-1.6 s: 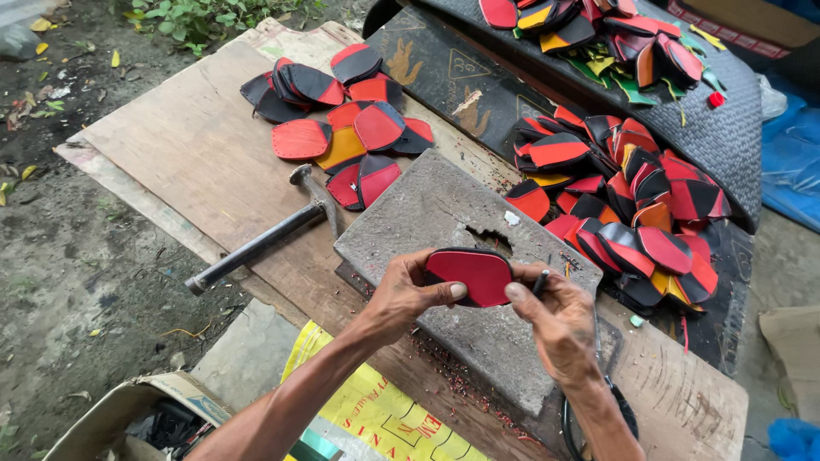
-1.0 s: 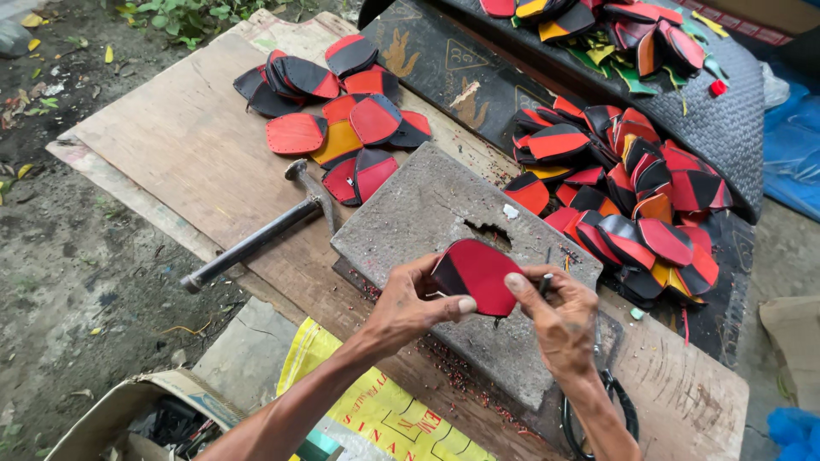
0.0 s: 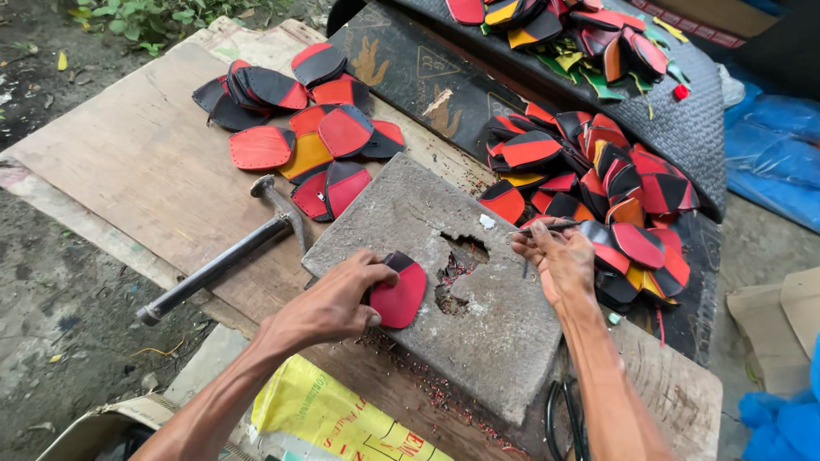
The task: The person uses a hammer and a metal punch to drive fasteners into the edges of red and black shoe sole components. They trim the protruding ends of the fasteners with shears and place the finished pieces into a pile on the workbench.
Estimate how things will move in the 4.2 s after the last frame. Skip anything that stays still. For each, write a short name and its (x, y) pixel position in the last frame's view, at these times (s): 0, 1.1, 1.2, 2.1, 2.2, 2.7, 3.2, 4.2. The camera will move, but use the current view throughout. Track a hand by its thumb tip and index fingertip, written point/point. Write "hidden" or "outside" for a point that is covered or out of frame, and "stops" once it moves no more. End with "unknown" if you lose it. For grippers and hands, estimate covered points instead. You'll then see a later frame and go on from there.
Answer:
metal claw hammer: (233, 257) (233, 257) (233, 257) (233, 257) (233, 257) (233, 257) (221, 257) (220, 240)
thin metal punch: (548, 228) (433, 281) (434, 282) (440, 284) (436, 285) (418, 288) (407, 292) (395, 291)
left hand: (374, 321)/(392, 281) (366, 293)/(400, 269) (359, 288)/(396, 271) (381, 290)/(399, 278) (381, 287)/(397, 278) (385, 289)/(398, 275) (264, 246)/(263, 227) (252, 217)/(237, 226)
right hand: (541, 223)/(541, 224) (421, 282)/(426, 278) (425, 282)/(429, 278) (430, 285)/(432, 279) (431, 283)/(430, 279) (412, 285)/(408, 284) (402, 289)/(399, 289) (383, 291)/(385, 297)

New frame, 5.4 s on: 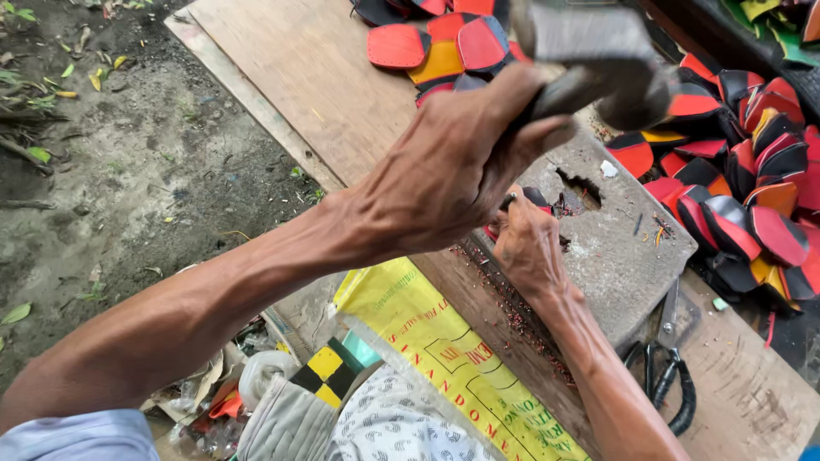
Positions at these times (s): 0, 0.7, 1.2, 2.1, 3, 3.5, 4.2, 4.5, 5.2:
metal claw hammer: (538, 105) (488, 189) (483, 148) (504, 161) (609, 33) (455, 190) (446, 177) (472, 162) (463, 150)
thin metal punch: (505, 205) (520, 210) (523, 207) (523, 213) (520, 215) (547, 230) (549, 234) (557, 236) (518, 206)
left hand: (555, 130)/(546, 109) (479, 193)/(476, 189) (497, 164)/(479, 156) (507, 179)/(486, 180) (588, 113)/(580, 104) (450, 208)/(435, 199) (458, 190)/(442, 183) (486, 195)/(463, 168) (482, 170)/(455, 156)
right hand: (505, 212)/(504, 201) (502, 211)/(494, 208) (513, 205)/(511, 214) (518, 208)/(514, 218) (515, 221)/(505, 217) (551, 221)/(541, 228) (552, 226)/(544, 227) (553, 226)/(549, 225) (507, 201)/(503, 206)

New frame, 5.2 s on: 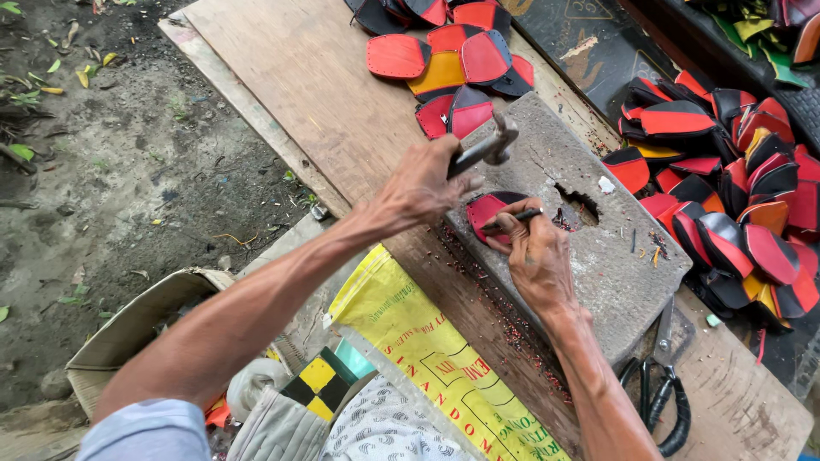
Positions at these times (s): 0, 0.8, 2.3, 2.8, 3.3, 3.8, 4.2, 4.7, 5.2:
metal claw hammer: (461, 161) (512, 130) (537, 131) (511, 35) (484, 187) (453, 196) (463, 178) (457, 155) (475, 140)
thin metal punch: (515, 219) (502, 208) (504, 213) (499, 217) (503, 221) (577, 223) (567, 235) (513, 215) (507, 214)
left hand: (480, 182)/(453, 168) (517, 165)/(486, 164) (541, 166)/(496, 161) (539, 81)/(535, 83) (507, 187)/(483, 174) (460, 214)/(452, 205) (470, 211)/(458, 184) (468, 180)/(452, 160) (500, 164)/(463, 153)
right hand: (505, 214)/(500, 218) (489, 210)/(493, 217) (498, 218)/(496, 218) (490, 221)/(495, 219) (492, 226)/(494, 219) (571, 213)/(563, 222) (564, 227)/(559, 225) (501, 210)/(501, 215) (492, 213)/(492, 223)

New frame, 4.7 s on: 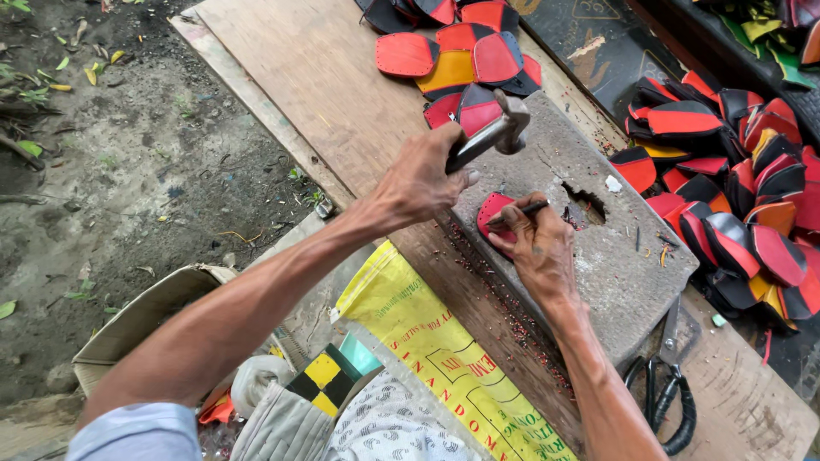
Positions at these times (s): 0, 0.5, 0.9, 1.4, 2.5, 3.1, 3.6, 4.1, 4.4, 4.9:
metal claw hammer: (466, 151) (486, 135) (525, 135) (475, 173) (402, 149) (398, 150) (398, 150) (398, 150) (398, 150) (407, 133)
thin metal punch: (520, 213) (514, 212) (509, 208) (516, 212) (558, 218) (551, 227) (593, 222) (531, 217) (523, 220) (520, 211)
left hand: (477, 177)/(461, 157) (511, 159)/(474, 148) (543, 155)/(509, 155) (479, 194)/(455, 188) (407, 149)/(423, 130) (490, 220)/(494, 202) (487, 226)/(497, 200) (490, 225)/(496, 203) (481, 216)/(488, 201) (424, 140)/(409, 132)
right hand: (508, 208)/(508, 213) (499, 211)/(498, 220) (492, 206)/(498, 217) (504, 209)/(508, 216) (516, 231)/(545, 214) (515, 230)/(545, 215) (595, 207)/(574, 218) (524, 209)/(519, 212) (513, 212)/(512, 219) (508, 205)/(505, 215)

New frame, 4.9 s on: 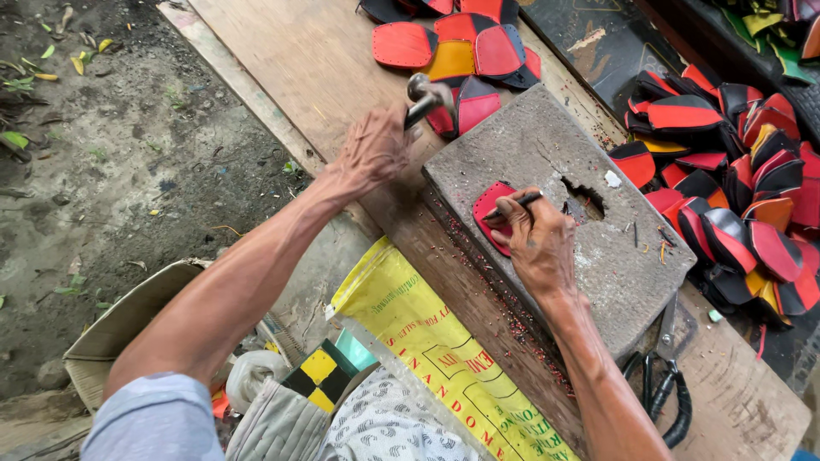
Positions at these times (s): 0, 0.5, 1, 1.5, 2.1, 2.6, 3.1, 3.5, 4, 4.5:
metal claw hammer: (400, 125) (467, 99) (517, 26) (481, 146) (554, 35) (482, 164) (581, 37) (502, 166) (514, 160) (521, 182)
thin metal punch: (515, 205) (509, 202) (504, 200) (513, 208) (508, 205) (522, 211) (512, 212) (524, 211) (522, 220) (527, 220)
left hand: (417, 133)/(401, 125) (494, 113)/(469, 119) (569, 34)/(563, 36) (497, 165)/(460, 149) (599, 63)/(604, 43) (486, 180)/(460, 167) (592, 82)/(581, 68) (504, 179)/(471, 179) (520, 183)/(481, 170) (501, 191)/(485, 189)
right hand: (503, 199)/(500, 210) (493, 198)/(494, 210) (489, 197)/(492, 209) (501, 200)/(502, 206) (493, 206)/(501, 217) (508, 207)/(510, 214) (498, 212)/(504, 221) (508, 208)/(513, 212) (507, 215)/(512, 223) (507, 223)/(514, 221)

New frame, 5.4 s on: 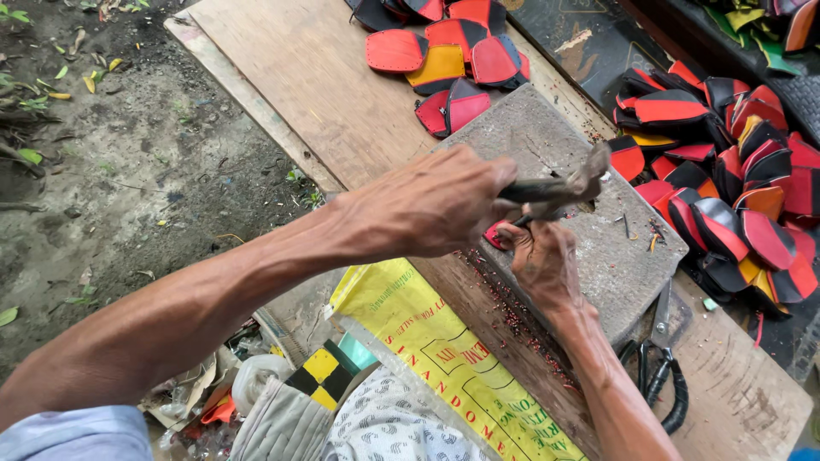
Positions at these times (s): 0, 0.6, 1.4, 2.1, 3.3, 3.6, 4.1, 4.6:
metal claw hammer: (519, 191) (490, 163) (456, 175) (525, 144) (460, 169) (453, 180) (493, 111) (584, 50)
thin metal punch: (520, 222) (525, 211) (524, 217) (514, 208) (522, 193) (526, 199) (519, 200) (519, 200)
left hand: (526, 201)/(495, 192) (488, 192)/(461, 192) (459, 188)/(439, 183) (528, 175)/(494, 172) (461, 189)/(437, 188) (440, 192)/(432, 186) (503, 133)/(463, 124) (572, 111)/(541, 115)
right hand: (506, 221)/(511, 219) (508, 213)/(510, 219) (513, 213)/(510, 218) (502, 203)/(502, 213) (506, 189)/(509, 199) (514, 196)/(511, 202) (503, 199)/(502, 207) (504, 200)/(504, 207)

